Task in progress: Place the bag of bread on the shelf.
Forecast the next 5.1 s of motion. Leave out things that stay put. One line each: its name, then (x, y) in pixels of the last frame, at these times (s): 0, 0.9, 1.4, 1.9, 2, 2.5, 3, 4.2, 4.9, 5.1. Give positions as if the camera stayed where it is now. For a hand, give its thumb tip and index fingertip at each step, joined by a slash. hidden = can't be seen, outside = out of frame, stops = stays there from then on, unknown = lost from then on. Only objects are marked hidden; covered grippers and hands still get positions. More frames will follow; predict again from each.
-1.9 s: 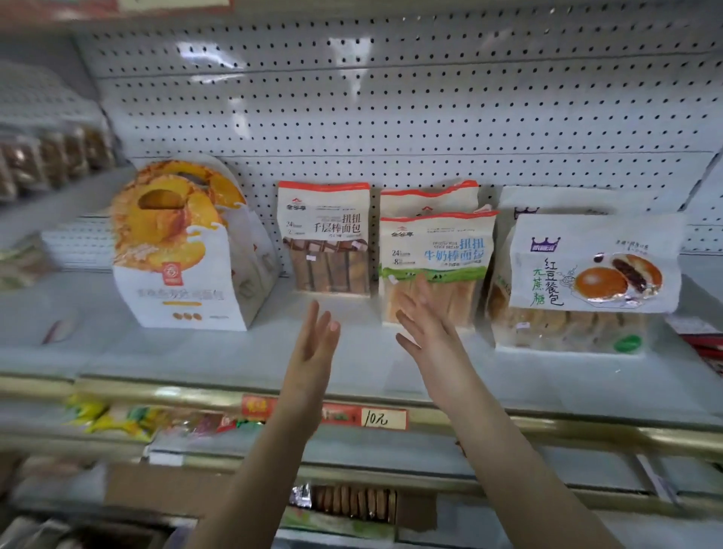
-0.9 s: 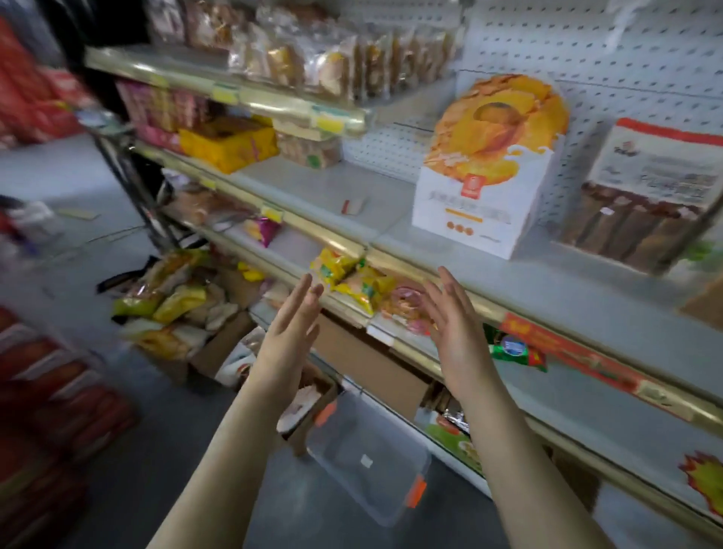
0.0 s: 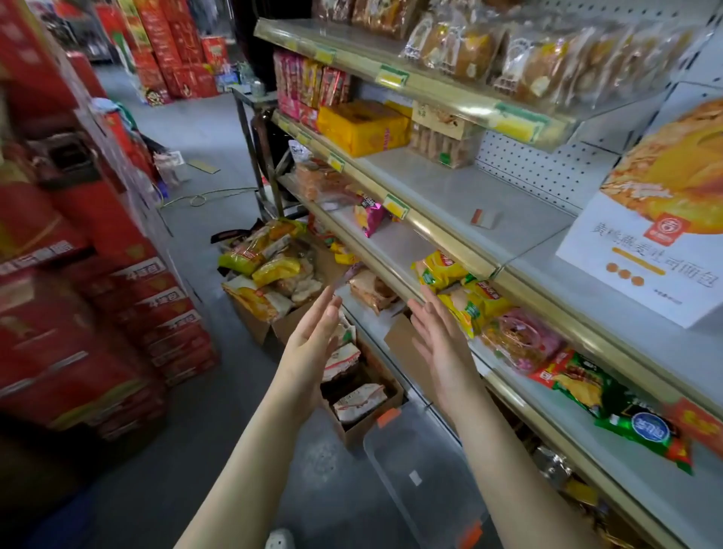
chocolate bread stick bag with red top: (360, 403) (360, 403) (360, 403) (360, 403) (360, 403) (360, 403) (361, 402) (353, 261) (335, 151) (341, 143)
left hand: (337, 306)/(332, 281) (279, 263)/(286, 258) (310, 265)/(316, 265) (323, 292)/(327, 295) (325, 306)/(329, 309) (331, 360)/(332, 364) (332, 366)/(332, 371) (322, 246)/(332, 239) (295, 153)/(319, 130) (309, 138)/(314, 113)
right hand: (424, 298)/(421, 278) (352, 282)/(357, 284) (369, 282)/(374, 287) (362, 319)/(363, 320) (360, 334)/(359, 331) (357, 382)/(360, 387) (355, 402)/(358, 408) (363, 241)/(361, 244) (353, 75)/(340, 75) (362, 62)/(352, 62)

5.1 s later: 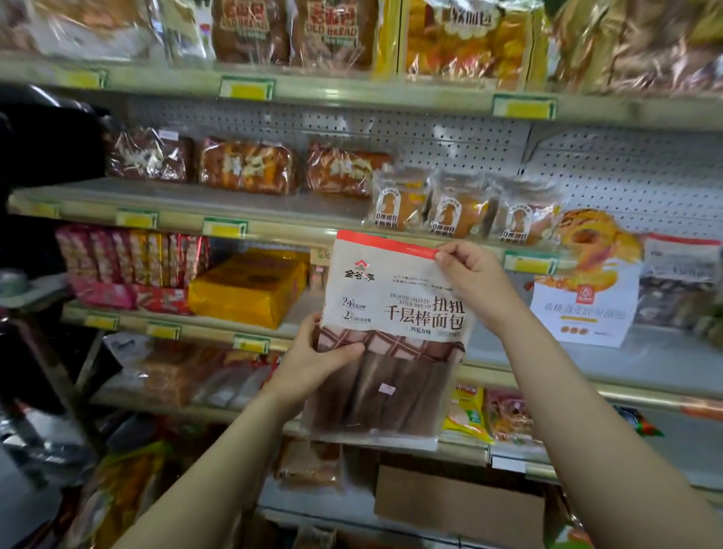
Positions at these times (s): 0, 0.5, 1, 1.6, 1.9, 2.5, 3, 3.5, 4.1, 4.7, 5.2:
chocolate bread stick bag with red top: (391, 340) (420, 340) (627, 369) (712, 372) (697, 357) outside outside outside outside (701, 308) (701, 306)
left hand: (359, 353)/(340, 318) (400, 336)/(373, 314) (638, 367)/(555, 336) (698, 358)/(652, 349) (673, 346)/(651, 336) outside outside outside outside/(721, 315) (691, 319)/(673, 301) (688, 319)/(668, 309)
right hand: (435, 252)/(431, 256) (465, 350)/(469, 325) (688, 378)/(665, 378) outside outside outside outside outside outside outside outside

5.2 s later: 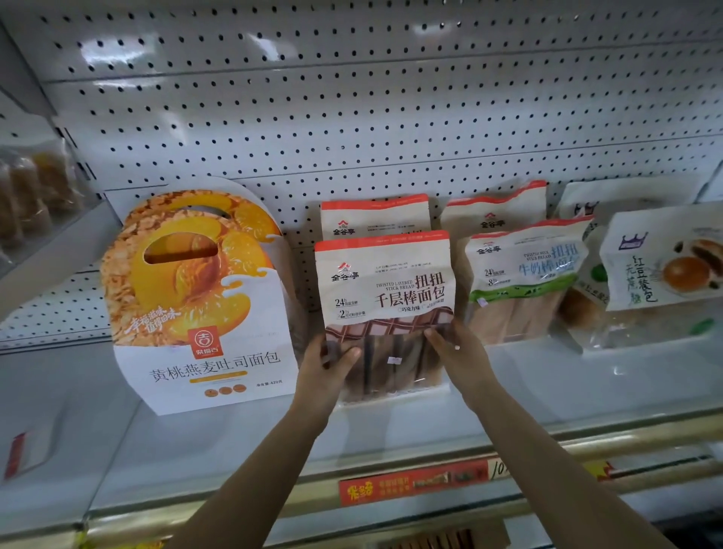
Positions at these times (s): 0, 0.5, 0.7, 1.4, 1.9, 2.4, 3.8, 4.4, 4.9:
chocolate bread stick bag with red top: (386, 317) (387, 293) (387, 290) (391, 297) (391, 297) (391, 297) hidden hidden hidden
left hand: (358, 349)/(342, 333) (364, 324)/(344, 310) (363, 322)/(345, 306) (340, 361)/(308, 325) outside/(275, 548) outside unknown
right hand: (427, 329)/(428, 319) (426, 308)/(420, 295) (425, 304)/(420, 290) (425, 340)/(420, 325) outside/(481, 511) outside unknown

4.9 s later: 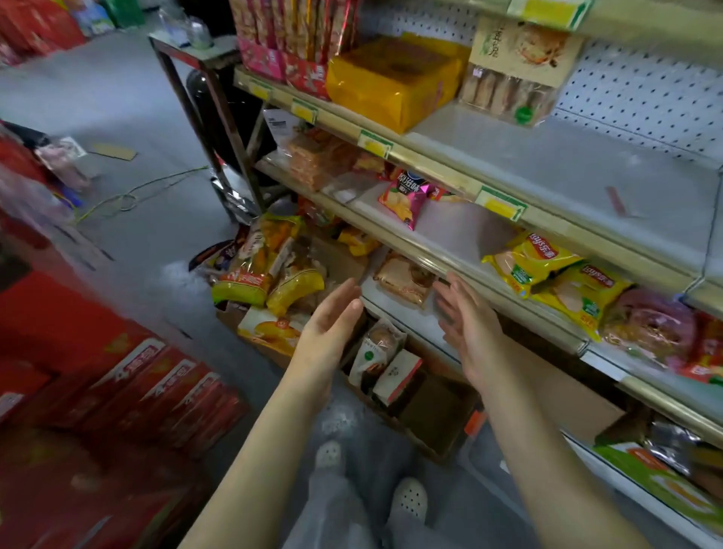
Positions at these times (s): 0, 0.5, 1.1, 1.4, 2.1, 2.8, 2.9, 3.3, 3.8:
chocolate bread stick bag with red top: (398, 377) (398, 377) (398, 377) (398, 377) (399, 375) (409, 359) (412, 348) (415, 273) (455, 218)
left hand: (363, 302)/(359, 277) (356, 278)/(356, 268) (377, 345)/(377, 338) (376, 365)/(376, 358) (378, 382)/(378, 378) (390, 380)/(378, 358) (396, 367)/(376, 344) (403, 308)/(383, 278) (422, 236)/(408, 204)
right hand: (447, 279)/(444, 268) (429, 293)/(428, 287) (419, 340)/(419, 338) (409, 363)/(411, 362) (395, 384)/(396, 385) (410, 349)/(410, 348) (414, 337)/(415, 336) (426, 237)/(425, 235) (501, 125)/(503, 123)

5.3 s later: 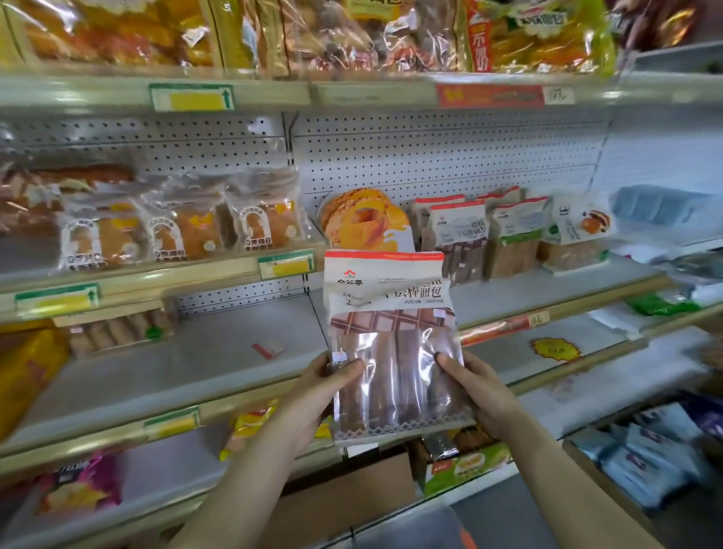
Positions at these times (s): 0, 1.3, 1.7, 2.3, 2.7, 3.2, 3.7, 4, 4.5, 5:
chocolate bread stick bag with red top: (392, 343) (532, 295) (509, 277) (495, 261) (482, 258) (476, 255) (469, 258) (470, 259) (477, 255) (477, 255)
left hand: (368, 358)/(357, 350) (518, 308)/(488, 308) (494, 291)/(482, 287) (483, 271)/(472, 275) (473, 275)/(470, 278) (466, 270)/(466, 266) (459, 274)/(455, 274) (459, 277)/(455, 275) (463, 271)/(441, 266) (476, 282)/(459, 278)
right hand: (436, 359)/(427, 353) (569, 301)/(551, 300) (539, 285)/(528, 282) (519, 271)/(513, 264) (503, 270)/(497, 266) (495, 272)/(493, 265) (491, 270)/(483, 262) (492, 273)/(485, 264) (506, 254)/(509, 254) (527, 265)/(509, 260)

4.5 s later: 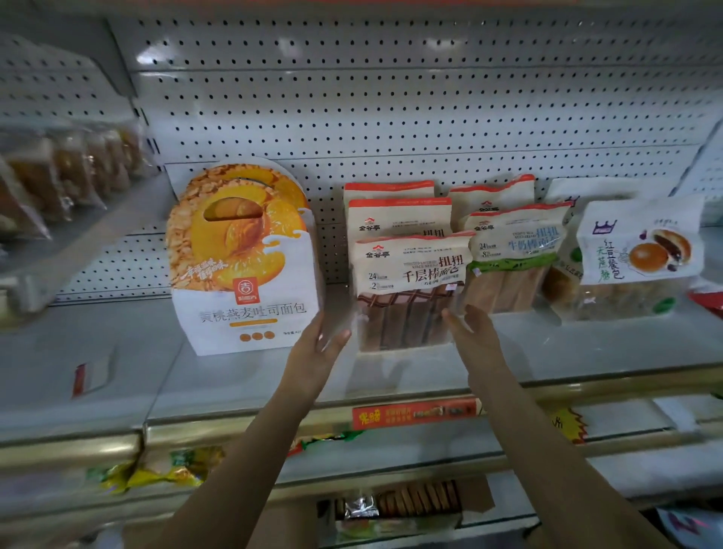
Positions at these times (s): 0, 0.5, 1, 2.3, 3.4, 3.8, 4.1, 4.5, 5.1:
left hand: (347, 330)/(328, 308) (231, 424)/(248, 385) outside unknown
right hand: (444, 305)/(464, 300) (356, 407)/(362, 364) outside/(291, 527) unknown

